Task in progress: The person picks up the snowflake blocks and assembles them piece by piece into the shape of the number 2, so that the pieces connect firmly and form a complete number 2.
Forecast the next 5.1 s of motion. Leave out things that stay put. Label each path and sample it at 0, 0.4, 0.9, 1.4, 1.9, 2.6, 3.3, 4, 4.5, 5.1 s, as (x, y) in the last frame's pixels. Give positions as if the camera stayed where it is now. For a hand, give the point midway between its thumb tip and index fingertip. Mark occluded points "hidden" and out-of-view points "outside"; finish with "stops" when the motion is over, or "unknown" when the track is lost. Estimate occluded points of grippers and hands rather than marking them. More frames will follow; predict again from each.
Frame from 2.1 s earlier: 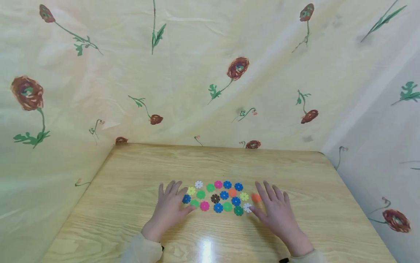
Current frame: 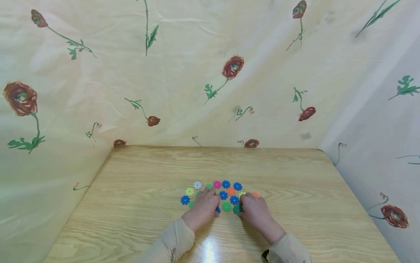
blue snowflake block: (218, 210) (216, 208) (211, 208) (214, 209) (217, 211) (215, 214) (205, 209) stops
dark green snowflake block: (238, 210) (238, 211) (231, 210) (228, 209) (225, 210) (219, 212) (214, 208) stops
right hand: (247, 212) (246, 215) (239, 213) (234, 212) (233, 212) (229, 214) (234, 206) stops

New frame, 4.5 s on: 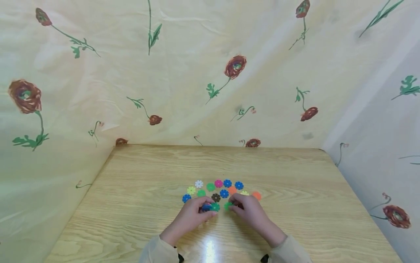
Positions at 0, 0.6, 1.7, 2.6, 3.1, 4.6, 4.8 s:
light green snowflake block: (228, 206) (227, 207) (225, 208) (220, 204) stops
white snowflake block: (249, 205) (249, 205) (249, 205) (249, 205) (248, 207) (237, 204) (234, 205)
right hand: (234, 206) (236, 207) (235, 210) (249, 204) (256, 208) (242, 207) (239, 208)

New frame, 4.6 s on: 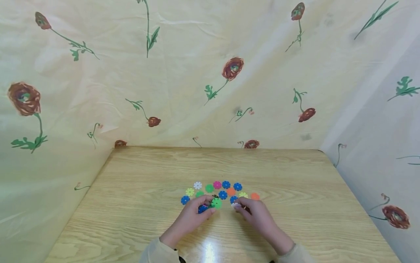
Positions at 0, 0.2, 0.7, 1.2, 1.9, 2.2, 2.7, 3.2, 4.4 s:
blue snowflake block: (203, 209) (203, 209) (203, 208) (206, 211) (204, 221) (203, 225) (200, 223) (202, 223) (202, 220)
light green snowflake block: (217, 203) (217, 203) (218, 203) (219, 205) (214, 208) (211, 207) (205, 205) (210, 207) (208, 203)
white snowflake block: (235, 205) (232, 206) (228, 205) (226, 206) (221, 210) (220, 209) (214, 205) (219, 210) (217, 204)
right hand: (240, 208) (237, 209) (234, 209) (232, 210) (228, 212) (228, 211) (241, 204) (242, 203) (234, 206)

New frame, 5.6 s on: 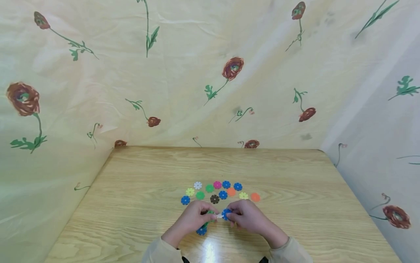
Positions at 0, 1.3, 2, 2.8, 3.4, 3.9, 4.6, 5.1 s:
light green snowflake block: (210, 213) (209, 210) (208, 212) (209, 209) (208, 207) (206, 204) (206, 209) (206, 208)
white snowflake block: (219, 216) (218, 208) (217, 212) (218, 209) (217, 207) stops
blue snowflake block: (226, 215) (225, 206) (223, 209) (223, 203) (222, 203) (224, 203) (223, 209) (221, 208)
left hand: (225, 216) (227, 209) (225, 211) (226, 207) (225, 206) (224, 204) (224, 211) (226, 208)
right hand: (233, 217) (232, 207) (230, 209) (232, 204) (232, 206) (231, 205) (231, 211) (229, 209)

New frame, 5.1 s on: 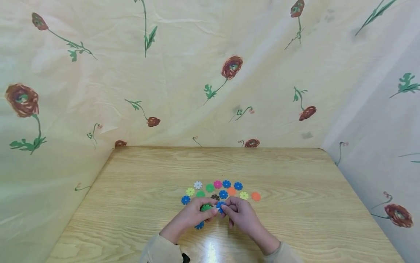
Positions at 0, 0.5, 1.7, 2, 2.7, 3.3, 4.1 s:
light green snowflake block: (206, 208) (197, 204) (195, 206) (197, 205) hidden hidden hidden
white snowflake block: (215, 207) (205, 202) hidden hidden hidden hidden hidden
blue snowflake block: (221, 207) (212, 199) (209, 199) (212, 199) (214, 200) (215, 202) (215, 205)
yellow snowflake block: (243, 195) hidden (241, 199) (236, 200) (225, 202) (222, 203) (221, 205)
left hand: (226, 208) (217, 202) (215, 196) (217, 197) (220, 197) (221, 198) (221, 200)
right hand: (229, 209) (236, 200) (247, 203) (241, 201) (233, 205) (232, 207) (230, 209)

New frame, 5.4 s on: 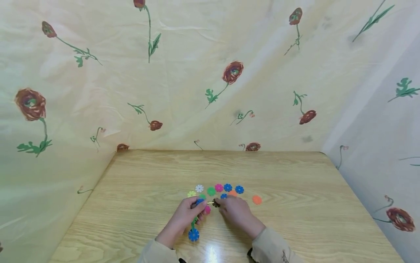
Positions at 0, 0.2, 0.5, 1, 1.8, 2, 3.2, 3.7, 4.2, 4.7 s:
blue snowflake block: (194, 235) (194, 235) (196, 236) (200, 238) (202, 238) (202, 238) (205, 241) stops
dark green snowflake block: (193, 226) (193, 227) (195, 228) (199, 229) (201, 229) (202, 229) (202, 233) stops
light green snowflake block: (194, 221) (194, 222) (196, 222) (200, 222) (202, 223) (203, 223) (201, 226) (198, 227) stops
blue snowflake block: (199, 202) (199, 202) (201, 203) (204, 203) (207, 203) (208, 204) (204, 205) (198, 205) (198, 206) (204, 212)
yellow snowflake block: (209, 203) (209, 203) (212, 203) (214, 204) (217, 205) (218, 206) (212, 203) hidden hidden hidden
brown snowflake block: (217, 203) (217, 210) (218, 211) (224, 211) (226, 205) (225, 207) (220, 203) (213, 200) stops
orange snowflake block: (233, 193) (233, 193) (233, 193) (233, 193) (233, 193) (233, 193) hidden (233, 195) (234, 201) (228, 201)
left hand: (214, 205) (213, 205) (215, 207) (218, 207) (221, 207) (223, 207) (223, 205) (218, 203) stops
right hand: (224, 205) (226, 210) (224, 212) (228, 214) (232, 204) (231, 205) (231, 196) (238, 197) (241, 202) (234, 204)

